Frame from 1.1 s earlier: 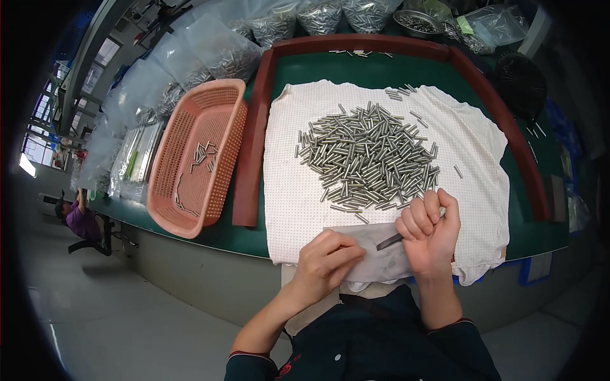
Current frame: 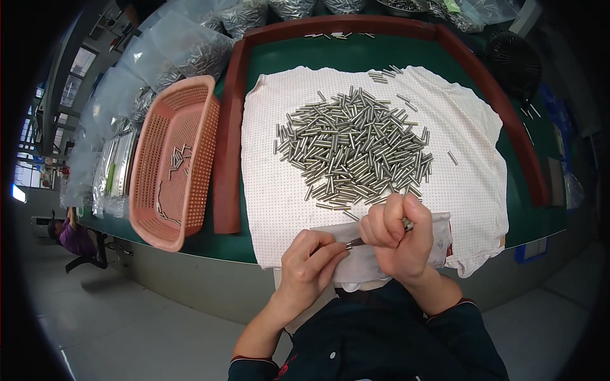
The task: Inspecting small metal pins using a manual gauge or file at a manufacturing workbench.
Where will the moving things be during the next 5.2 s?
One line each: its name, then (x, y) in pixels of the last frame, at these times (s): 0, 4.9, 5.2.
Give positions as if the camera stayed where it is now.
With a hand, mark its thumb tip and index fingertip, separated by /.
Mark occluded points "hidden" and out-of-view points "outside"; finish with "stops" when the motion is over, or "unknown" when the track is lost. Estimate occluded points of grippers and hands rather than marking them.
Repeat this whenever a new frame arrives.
left hand: (339, 254)/(338, 247) (260, 150)/(260, 147) (265, 153)/(269, 147)

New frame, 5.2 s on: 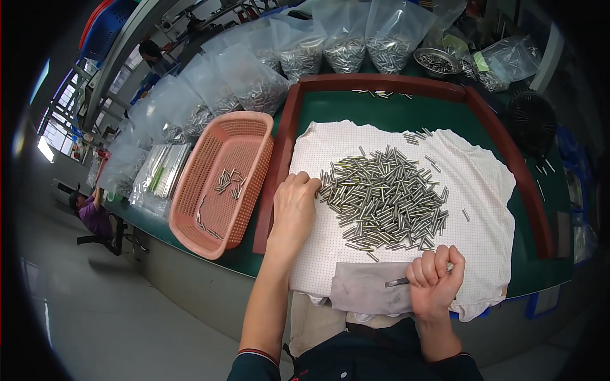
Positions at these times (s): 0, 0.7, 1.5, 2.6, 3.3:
flat metal gauge tool: hidden (408, 280) (396, 283) (400, 279) (388, 283)
second few small metal pins: hidden (335, 242) (374, 284) stops
left hand: (308, 193)/(313, 189) (326, 244)/(328, 238) (363, 291)/(366, 284) stops

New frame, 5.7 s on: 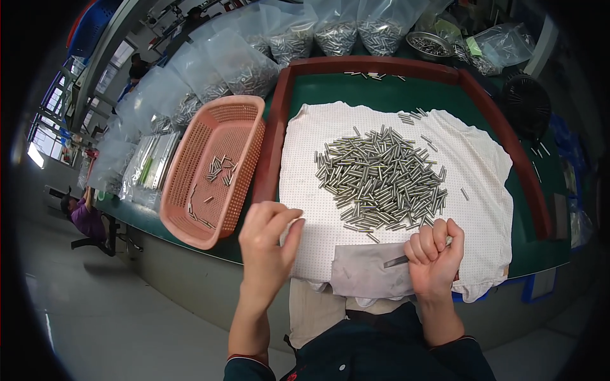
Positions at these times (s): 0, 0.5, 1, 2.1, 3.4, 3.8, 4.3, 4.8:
flat metal gauge tool: hidden (405, 260) hidden (386, 264) (407, 259) (406, 261) hidden hidden
third few small metal pins: hidden hidden hidden (364, 265) hidden (340, 250) (325, 234) (189, 198)
left hand: (294, 223)/(293, 215) (334, 222)/(336, 214) (329, 228)/(332, 220) (356, 273)/(360, 263) (355, 269)/(354, 271) (337, 244)/(340, 246) (315, 230)/(321, 232) (190, 210)/(183, 205)

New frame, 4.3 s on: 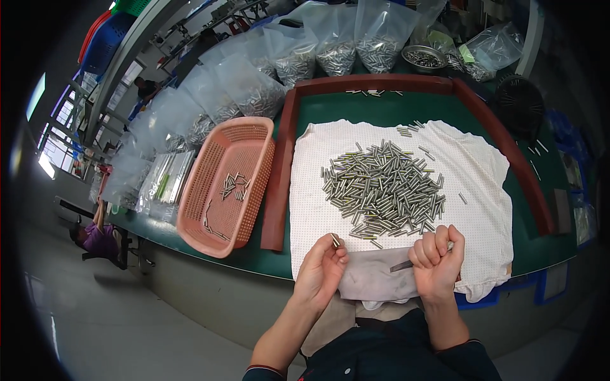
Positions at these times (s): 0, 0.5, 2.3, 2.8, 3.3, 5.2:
third few small metal pins: (335, 241) (211, 207) hidden hidden hidden hidden
fourth few small metal pins: hidden hidden (368, 238) (360, 238) (353, 238) hidden
left hand: (326, 237)/(331, 239) (212, 218)/(206, 214) (353, 245)/(353, 242) (366, 243)/(367, 238) (349, 246)/(346, 236) (259, 234)/(263, 225)

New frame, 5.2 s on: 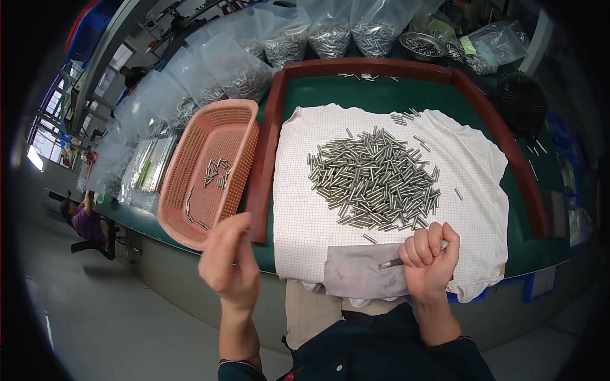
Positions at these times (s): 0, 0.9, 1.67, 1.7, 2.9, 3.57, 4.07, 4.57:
fifth few small metal pins: hidden hidden hidden hidden (321, 218) (192, 201) hidden hidden
left hand: (238, 227)/(242, 217) (350, 233)/(352, 227) (363, 245)/(368, 238) (362, 244)/(367, 237) (312, 215)/(327, 211) (197, 203)/(195, 193) (349, 224)/(346, 218) (337, 231)/(336, 228)

